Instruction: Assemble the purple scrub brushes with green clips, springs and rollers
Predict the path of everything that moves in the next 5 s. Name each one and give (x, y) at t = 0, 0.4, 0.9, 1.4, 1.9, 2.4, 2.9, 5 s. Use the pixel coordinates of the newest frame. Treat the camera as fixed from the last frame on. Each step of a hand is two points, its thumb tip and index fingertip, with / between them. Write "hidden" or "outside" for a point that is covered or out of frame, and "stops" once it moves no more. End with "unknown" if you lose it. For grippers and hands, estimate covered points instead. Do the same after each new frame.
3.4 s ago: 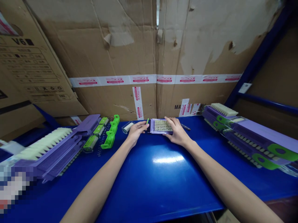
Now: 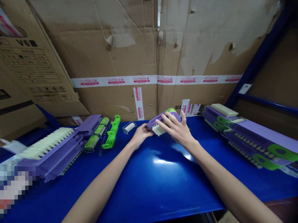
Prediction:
small green roller holder: hidden hidden hidden (154, 128) (152, 131) (155, 127) (154, 129) (158, 123)
left hand: (156, 134)/(152, 124) (154, 133)/(151, 123) (156, 133)/(153, 126) (156, 131)/(154, 125) (150, 131)/(154, 128) (151, 131)/(157, 127) (156, 130)/(151, 125) (132, 119)/(130, 120)
right hand: (168, 127)/(155, 121) (171, 124)/(157, 116) (174, 129)/(161, 115) (173, 129)/(165, 114) (174, 130)/(170, 112) (172, 131)/(167, 113) (171, 132)/(165, 115) (170, 130)/(171, 112)

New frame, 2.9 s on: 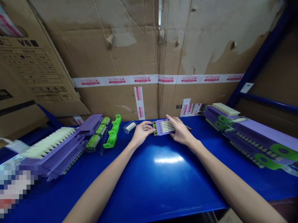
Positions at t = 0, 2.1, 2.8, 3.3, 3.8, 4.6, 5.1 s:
small green roller holder: (155, 128) (159, 123) (156, 126) (155, 129) (154, 132) hidden hidden
white and green roller: (130, 126) (129, 122) hidden hidden (146, 127) stops
clear plastic cap: (129, 128) (134, 125) (137, 125) (132, 128) stops
left hand: (157, 129)/(152, 124) (133, 118)/(131, 120) (137, 122)/(136, 119) (150, 128)/(152, 124) (148, 126)/(148, 122) (151, 127)/(149, 122) (151, 127)/(149, 120)
right hand: (172, 132)/(166, 114) (171, 129)/(172, 111) (171, 130)/(168, 114) (164, 134)/(164, 115) (171, 125)/(170, 116) (172, 124)/(171, 116) (173, 122)/(173, 117)

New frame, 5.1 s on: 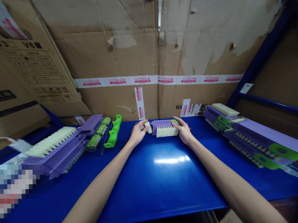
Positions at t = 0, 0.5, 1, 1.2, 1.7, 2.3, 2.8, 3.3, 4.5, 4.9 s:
clear plastic cap: (133, 128) (133, 128) (133, 128) (133, 128) (133, 128) (133, 128) (133, 128) hidden (139, 125) (142, 125)
left hand: (151, 127)/(149, 121) (152, 127)/(150, 121) (153, 129)/(150, 122) (155, 130)/(152, 124) (147, 119)/(153, 124) stops
right hand: (173, 122)/(173, 117) (172, 121)/(173, 117) (173, 120)/(174, 117) (173, 120)/(174, 118) (174, 119)/(176, 114) (175, 119)/(176, 115) (174, 119)/(176, 116) (176, 118)/(179, 115) (171, 121)/(173, 118) (172, 120)/(173, 119)

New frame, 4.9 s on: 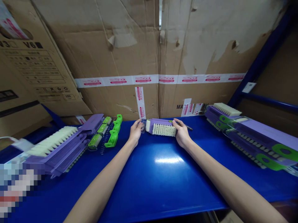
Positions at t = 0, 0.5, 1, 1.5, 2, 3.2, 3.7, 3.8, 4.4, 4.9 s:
white and green roller: (148, 126) (149, 125) (148, 128) (147, 128) (146, 129) (147, 129) (146, 127) (146, 126) (145, 124) (145, 120)
left hand: (142, 121)/(141, 118) (148, 125)/(145, 118) (150, 127)/(145, 119) (153, 134)/(150, 122) (152, 135)/(149, 125) (152, 135)/(150, 125) (150, 132)/(147, 120) (150, 132)/(146, 120) (149, 130)/(144, 122) (147, 122)/(145, 121)
right hand: (173, 120)/(174, 119) (174, 119)/(176, 119) (172, 121)/(174, 118) (172, 123)/(170, 118) (170, 124)/(168, 117) (169, 125)/(169, 117) (168, 124)/(169, 117) stops

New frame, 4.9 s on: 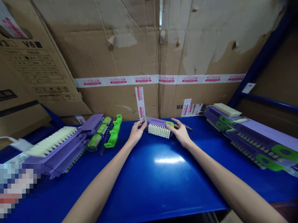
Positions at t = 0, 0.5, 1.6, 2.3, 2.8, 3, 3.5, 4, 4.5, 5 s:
purple scrub brush with green clip: (159, 127) (155, 130) (155, 126) (153, 126) (153, 126) (153, 126) (153, 126) (154, 127) (158, 131) (136, 122)
white and green roller: (145, 120) hidden hidden (154, 115) (154, 115) (154, 115) (154, 115) (154, 115) (165, 121) hidden
clear plastic cap: (144, 121) (143, 122) (157, 115) (154, 114) (154, 114) (154, 114) (154, 114) (154, 114) (166, 121) (145, 109)
purple scrub brush body: (92, 123) (92, 123) (92, 123) (91, 123) (94, 120) (97, 113) (134, 118) (134, 122) stops
left hand: (146, 122)/(145, 121) (147, 122)/(143, 118) (151, 124)/(150, 124) (107, 116)/(95, 111) (101, 120)/(89, 112) (103, 114)/(89, 106) (140, 118)/(130, 111) (155, 117)/(147, 115) (162, 134)/(160, 121) (141, 120)/(137, 110)
right hand: (166, 125)/(169, 118) (156, 141)/(154, 126) (158, 137)/(159, 121) (161, 136)/(159, 121) (162, 135)/(160, 121) (162, 135)/(159, 121) (164, 131)/(162, 119) (165, 129)/(164, 118) (176, 121)/(177, 114) (168, 131)/(166, 125)

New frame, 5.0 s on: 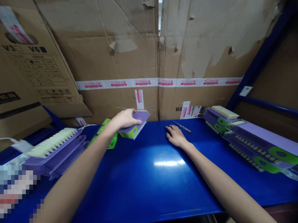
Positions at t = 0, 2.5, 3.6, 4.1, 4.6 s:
purple scrub brush with green clip: (135, 124) (96, 122) (91, 128) stops
clear plastic cap: (144, 111) (102, 117) (98, 118) stops
purple scrub brush body: (135, 123) (135, 123) (150, 123) (154, 124) (154, 124)
left hand: (140, 122)/(136, 112) (108, 114)/(93, 113) (148, 129)/(144, 122) (150, 131)/(149, 124) (150, 131)/(147, 123)

